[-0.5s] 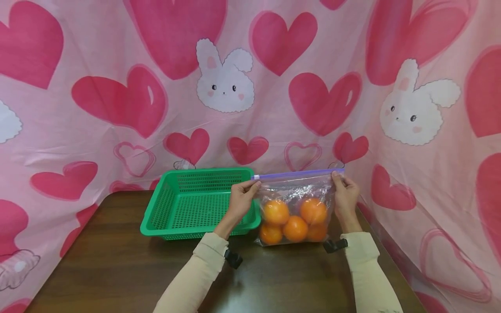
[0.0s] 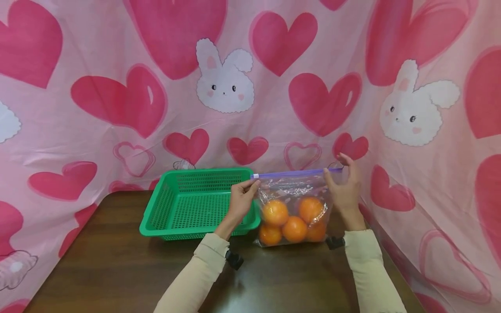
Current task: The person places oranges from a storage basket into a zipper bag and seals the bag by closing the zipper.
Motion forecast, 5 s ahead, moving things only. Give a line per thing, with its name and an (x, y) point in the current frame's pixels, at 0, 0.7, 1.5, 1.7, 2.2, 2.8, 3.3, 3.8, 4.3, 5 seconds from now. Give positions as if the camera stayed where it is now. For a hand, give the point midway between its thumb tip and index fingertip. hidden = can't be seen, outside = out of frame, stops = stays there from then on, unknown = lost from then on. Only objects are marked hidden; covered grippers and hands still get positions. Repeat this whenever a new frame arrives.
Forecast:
right hand: (329, 163) (288, 178) (288, 177) (288, 177) (272, 179) (258, 180) (260, 179) (263, 178) (270, 176) (272, 175)

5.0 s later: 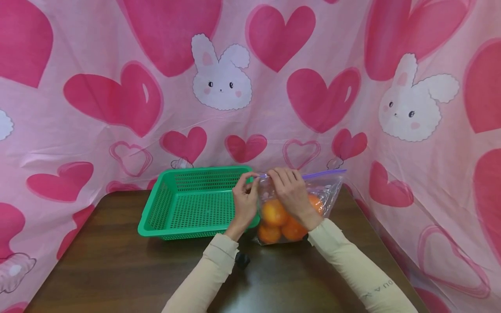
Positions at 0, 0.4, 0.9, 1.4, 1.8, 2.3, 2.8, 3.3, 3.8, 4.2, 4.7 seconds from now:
left hand: (260, 178) (259, 179) (259, 180) (259, 179) (260, 176) (273, 176) (278, 177) stops
right hand: (271, 173) (277, 174) (282, 173) (284, 173) (290, 172) (289, 172) (288, 174) (293, 172) (298, 172) (299, 173) (307, 173)

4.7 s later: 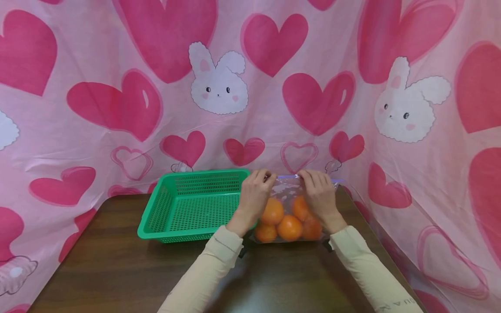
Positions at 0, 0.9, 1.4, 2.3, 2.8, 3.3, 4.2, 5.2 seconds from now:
left hand: (275, 177) (280, 178) (284, 179) (282, 178) (285, 177) (296, 177) (293, 180) (259, 180)
right hand: (302, 174) (310, 175) (311, 175) (317, 174) (321, 174) (321, 174) (331, 175) (339, 174)

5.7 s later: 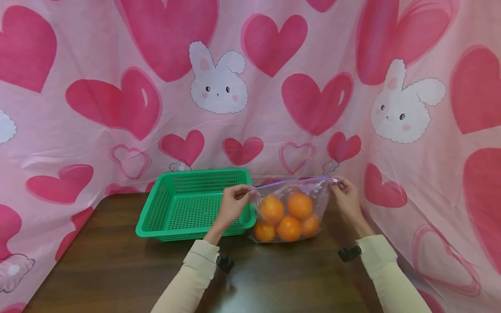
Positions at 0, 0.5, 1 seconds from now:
clear zipper bag of oranges: (290, 210) (298, 224) (291, 218)

